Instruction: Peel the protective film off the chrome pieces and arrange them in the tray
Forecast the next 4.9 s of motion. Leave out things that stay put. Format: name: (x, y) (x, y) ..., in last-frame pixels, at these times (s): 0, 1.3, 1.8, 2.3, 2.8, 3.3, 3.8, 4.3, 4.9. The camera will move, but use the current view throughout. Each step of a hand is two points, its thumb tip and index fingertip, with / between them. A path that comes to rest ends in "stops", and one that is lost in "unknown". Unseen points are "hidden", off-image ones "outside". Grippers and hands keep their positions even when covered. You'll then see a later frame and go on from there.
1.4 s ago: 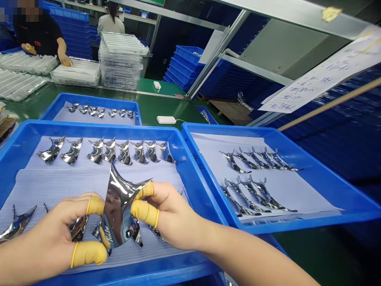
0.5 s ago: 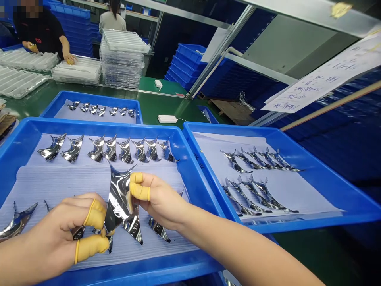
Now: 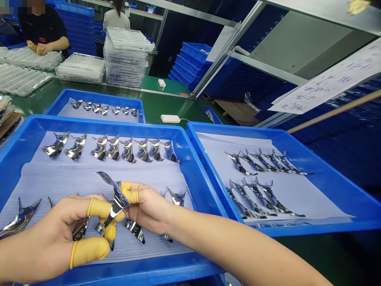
curved chrome piece: (117, 200) (122, 202) (117, 198) (119, 203) (74, 175) (41, 169) (64, 180) hidden hidden
left hand: (106, 244)/(116, 228) (112, 206)/(121, 196) (103, 222)/(112, 221) (106, 226)/(109, 227) (82, 182)/(79, 173) (50, 176)/(45, 176) (72, 162)/(74, 152) (114, 163)/(119, 153) (146, 163)/(150, 156)
right hand: (116, 195)/(121, 197) (130, 199)/(128, 201) (125, 198)/(125, 203) (120, 201)/(119, 208) (118, 193)/(116, 190) (123, 197)/(119, 199) (123, 218)/(114, 221) (114, 255)/(111, 245) (111, 260)/(109, 247)

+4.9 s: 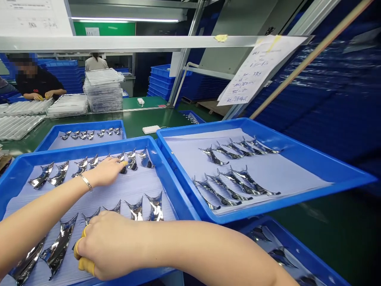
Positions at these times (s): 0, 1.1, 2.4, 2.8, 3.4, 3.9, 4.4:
curved chrome piece: hidden (52, 204) (187, 157) (179, 158) stops
curved chrome piece: (27, 261) (27, 261) (27, 261) (27, 261) (1, 250) (72, 224) (74, 242)
left hand: (123, 175)/(127, 167) (61, 196)/(59, 193) unknown
right hand: (80, 266)/(83, 257) (89, 234)/(88, 233) (192, 162)/(196, 163) (186, 156)/(186, 158) (106, 194)/(104, 192) (61, 238)/(62, 245) (47, 261)/(66, 262)

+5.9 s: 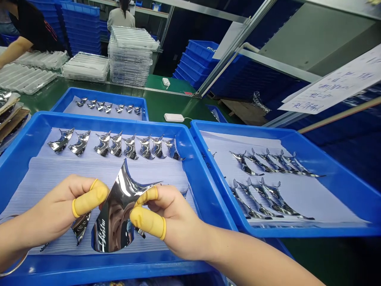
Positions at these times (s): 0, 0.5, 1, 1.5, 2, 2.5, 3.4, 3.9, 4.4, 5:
curved chrome piece: (118, 211) (121, 203) (124, 194) (121, 207) (122, 192) (130, 198) (132, 187) (115, 199) (22, 201) (25, 198)
curved chrome piece: (82, 225) (82, 225) (82, 225) (82, 225) (82, 225) (82, 225) (82, 225) (82, 225) (82, 225) (42, 237)
left hand: (110, 191)/(117, 224) (107, 188)/(109, 223) unknown
right hand: (125, 218)/(130, 218) (133, 202)/(137, 201) (135, 185)/(139, 195) (120, 195)/(118, 202) (128, 189)/(133, 196) (131, 198)/(122, 198) (127, 192)/(124, 196) (123, 195)/(118, 195) (123, 197)/(114, 199) (122, 202)/(111, 205)

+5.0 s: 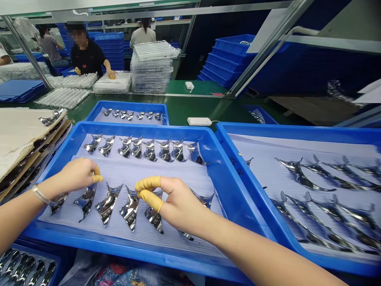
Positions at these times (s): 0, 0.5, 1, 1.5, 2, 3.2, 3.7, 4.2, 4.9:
curved chrome piece: (87, 200) (133, 184) (133, 187) (138, 184) (141, 190) (142, 184) (145, 176) (147, 175) (146, 173)
left hand: (102, 178)/(96, 181) (132, 162)/(135, 165) (127, 162)/(134, 165) (133, 178)/(137, 179) (131, 185)/(134, 187) (133, 177)/(140, 178) (132, 179)/(138, 184) (132, 181)/(133, 192) (132, 182)/(133, 201)
right hand: (141, 192)/(132, 194) (137, 202)/(133, 203) (134, 209)/(137, 218) (133, 208)/(142, 216) (137, 205)/(138, 211) (145, 197)/(146, 204) (150, 180)/(154, 186) (154, 175)/(154, 183) (150, 169)/(156, 179)

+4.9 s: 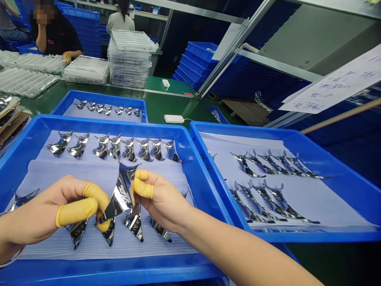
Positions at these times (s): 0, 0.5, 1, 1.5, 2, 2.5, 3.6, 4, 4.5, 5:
curved chrome piece: (121, 195) (118, 198) (117, 200) (115, 190) (120, 192) (123, 195) (120, 188) (66, 180) (50, 202) (28, 230)
curved chrome piece: (77, 231) (77, 231) (77, 231) (77, 231) (77, 231) (77, 231) (77, 231) (77, 231) (77, 231) (87, 224)
left hand: (104, 202)/(106, 223) (99, 213)/(116, 220) (107, 221)/(114, 228) (106, 187)/(98, 208) (112, 189)/(115, 195) (113, 191)/(116, 198) (106, 208)/(109, 207) (63, 194)/(60, 197) (81, 196)/(78, 192) (101, 185)/(95, 189)
right hand: (127, 181)/(134, 188) (117, 189)/(123, 192) (118, 188)/(123, 191) (123, 183)/(130, 187) (123, 188)/(130, 193) (127, 193)/(123, 196) (120, 192)/(119, 196) (119, 190)/(114, 188) (117, 198)/(110, 199) (119, 202)/(109, 201)

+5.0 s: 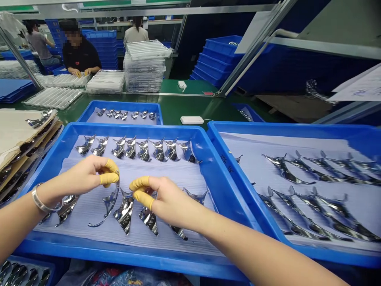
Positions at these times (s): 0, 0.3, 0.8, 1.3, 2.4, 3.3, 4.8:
curved chrome piece: (110, 202) (122, 205) (126, 193) (129, 196) (127, 202) (128, 194) (137, 188)
left hand: (119, 178)/(114, 182) (120, 175)/(119, 180) (119, 173)/(126, 176) (121, 186)/(126, 190) (119, 194)/(129, 192) (121, 188)/(128, 181) (121, 188)/(117, 209)
right hand: (135, 195)/(126, 193) (126, 208)/(128, 203) (127, 210)/(133, 213) (126, 210)/(129, 217) (139, 198)/(131, 198) (125, 206)/(126, 209) (146, 177)/(147, 186)

